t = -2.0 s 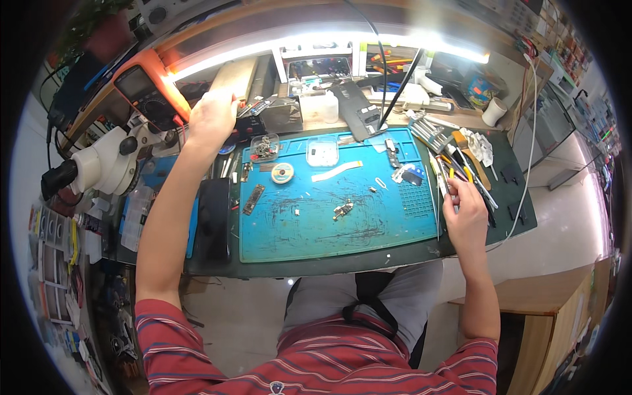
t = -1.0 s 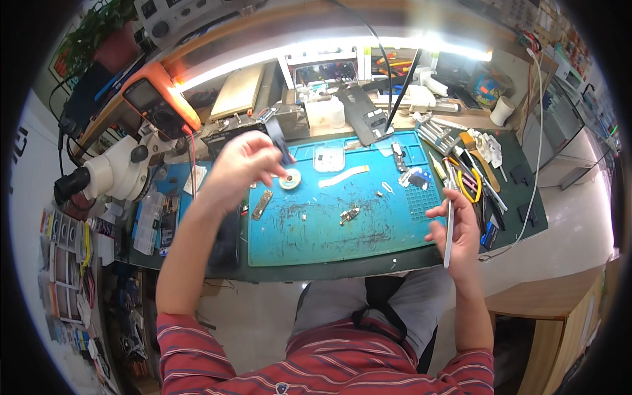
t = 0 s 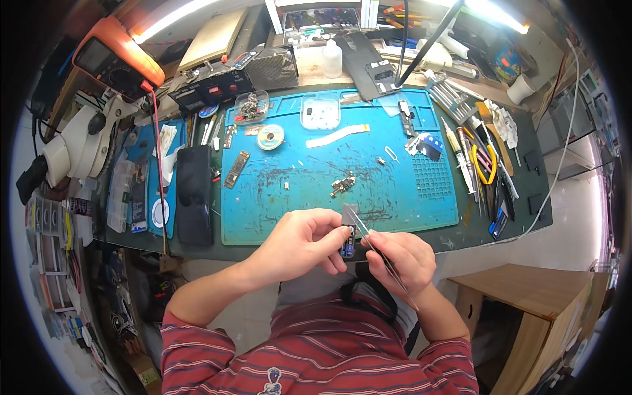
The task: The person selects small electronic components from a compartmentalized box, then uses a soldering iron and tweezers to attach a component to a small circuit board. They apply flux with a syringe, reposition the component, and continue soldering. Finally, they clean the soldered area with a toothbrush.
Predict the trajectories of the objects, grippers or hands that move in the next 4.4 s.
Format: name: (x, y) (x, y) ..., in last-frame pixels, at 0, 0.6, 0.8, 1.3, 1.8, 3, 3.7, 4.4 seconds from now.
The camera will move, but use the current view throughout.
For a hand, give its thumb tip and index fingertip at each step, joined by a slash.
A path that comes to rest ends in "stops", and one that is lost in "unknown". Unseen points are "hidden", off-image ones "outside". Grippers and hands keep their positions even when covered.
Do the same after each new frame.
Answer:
metal tweezers: (376, 249) (383, 252) (434, 250) (447, 194) (454, 187) stops
blue-black square-ended pry blade: (349, 230) (347, 231) (260, 104) hidden hidden hidden hidden hidden
flux syringe: (458, 153) (458, 153) (458, 153) (458, 153) (458, 153) (414, 200) (468, 167) (459, 157)
left hand: (348, 230)/(351, 241) (343, 228)/(344, 239) (254, 120)/(259, 114) (225, 65)/(218, 63) (228, 76)/(231, 66) (339, 206)/(351, 172) (313, 250)/(316, 234) (144, 240)/(140, 233)
right hand: (366, 252)/(371, 234) (373, 252)/(380, 236) (405, 239)/(421, 217) (453, 202)/(444, 174) (481, 139)/(484, 131) (437, 211)/(443, 199) (472, 175)/(487, 167) unknown

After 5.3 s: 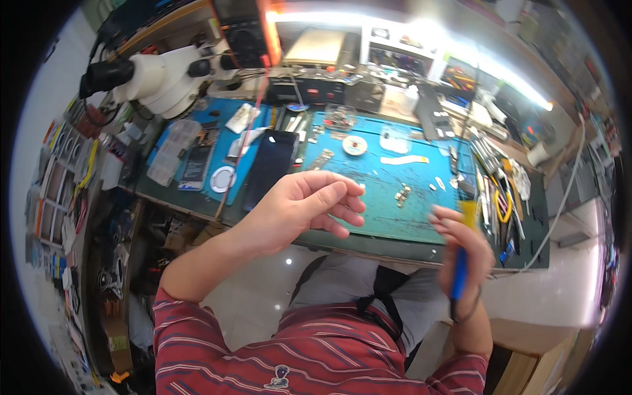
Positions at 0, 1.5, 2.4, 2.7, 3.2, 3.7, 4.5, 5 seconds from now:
blue and yellow soldering iron: (466, 225) (452, 193) (466, 222) (463, 224) stops
thin strand of solder wire: hidden (350, 159) (304, 147) (305, 159) stops
left hand: (342, 185)/(359, 192) (397, 218)/(403, 208) (382, 218)/(384, 209) stops
right hand: (441, 236)/(447, 220) (417, 218)/(438, 199) (462, 220)/(457, 214) (458, 218)/(453, 220) (456, 222)/(450, 221) stops

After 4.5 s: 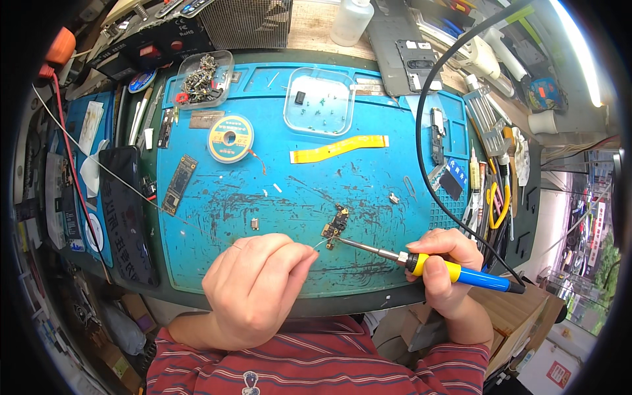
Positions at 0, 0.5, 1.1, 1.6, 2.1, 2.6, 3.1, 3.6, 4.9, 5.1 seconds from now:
right hand: (418, 263)/(410, 250) (417, 264)/(408, 251) (416, 265)/(409, 251) (416, 265)/(409, 250) (435, 245)/(417, 243) (426, 251)/(411, 246) stops

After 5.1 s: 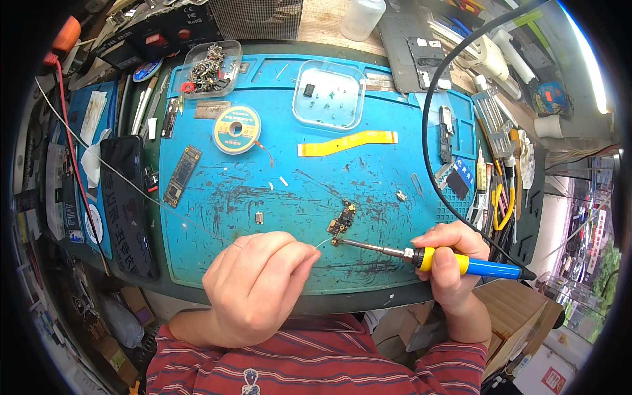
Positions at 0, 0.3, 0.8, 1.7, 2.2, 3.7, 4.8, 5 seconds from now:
flux syringe: (481, 184) (481, 184) (481, 184) (481, 184) (481, 184) (481, 184) (361, 293) (361, 269)
blue and yellow soldering iron: (436, 260) (437, 260) (438, 258) (472, 252) (492, 272) hidden hidden hidden
thin strand of solder wire: (148, 197) (148, 196) (136, 197) (120, 198) stops
right hand: (430, 251)/(417, 245) (430, 250)/(417, 244) (431, 250)/(418, 243) (443, 255)/(478, 235) (486, 278)/(504, 255) (500, 217)/(503, 198) outside/(350, 339) (383, 393)/(346, 315)

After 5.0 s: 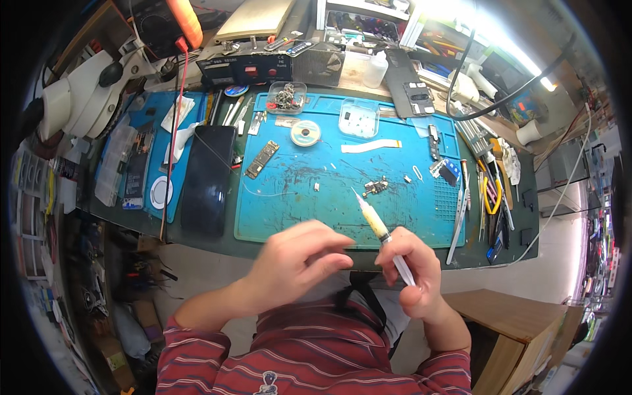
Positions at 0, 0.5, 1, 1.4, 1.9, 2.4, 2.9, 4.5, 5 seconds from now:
flux syringe: (383, 234) (360, 222) (359, 225) (358, 223) (357, 220) (355, 218) (354, 216) (352, 205) (352, 202)
left hand: (342, 256)/(343, 237) (304, 224)/(313, 193) unknown
right hand: (413, 303)/(375, 261) (399, 229)/(365, 246) (401, 222)/(368, 253) (396, 226)/(367, 250) (398, 222)/(368, 252) (394, 229)/(367, 251) (394, 231)/(367, 251) (393, 232)/(365, 250) (397, 226)/(366, 253)

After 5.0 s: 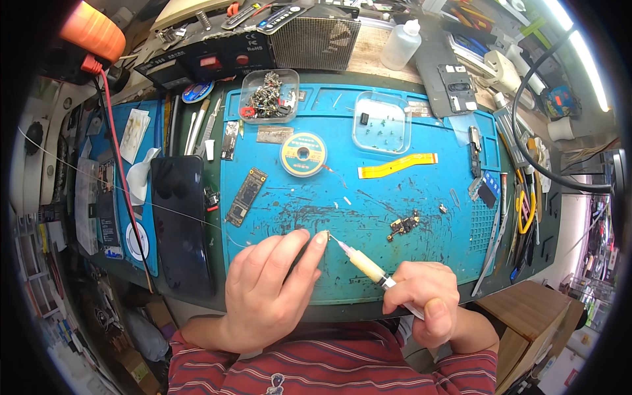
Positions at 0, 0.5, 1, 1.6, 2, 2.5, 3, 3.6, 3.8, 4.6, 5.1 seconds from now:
metal tweezers: (491, 256) (491, 256) (491, 256) (512, 276) (504, 309) (422, 326) (410, 326) (409, 324) (409, 323) (448, 331) (447, 328)
black angled-tip pry blade: (281, 18) (281, 18) (281, 18) (281, 18) (289, 4) (369, 284) (372, 287) (373, 286) (372, 285) (277, 26) (276, 9)
flux syringe: (378, 276) (385, 285) (522, 249) stops
left hand: (306, 273)/(320, 240) (304, 273)/(320, 240) (304, 258)/(314, 232) (282, 237)/(288, 226) (289, 18)/(268, 7) (372, 294)/(367, 292) (369, 297)/(367, 291) (369, 299)/(367, 293) (368, 299)/(368, 293) (268, 33)/(263, 23) (272, 10)/(262, 15)
right hand: (432, 301)/(389, 307) (429, 317)/(390, 310) (493, 242)/(517, 224) (520, 247)/(514, 223) (487, 289)/(502, 255) (389, 315)/(415, 301) (386, 308)/(400, 297) (386, 306)/(400, 295) (385, 306)/(399, 296) (430, 314)/(434, 291) (428, 308)/(433, 286)

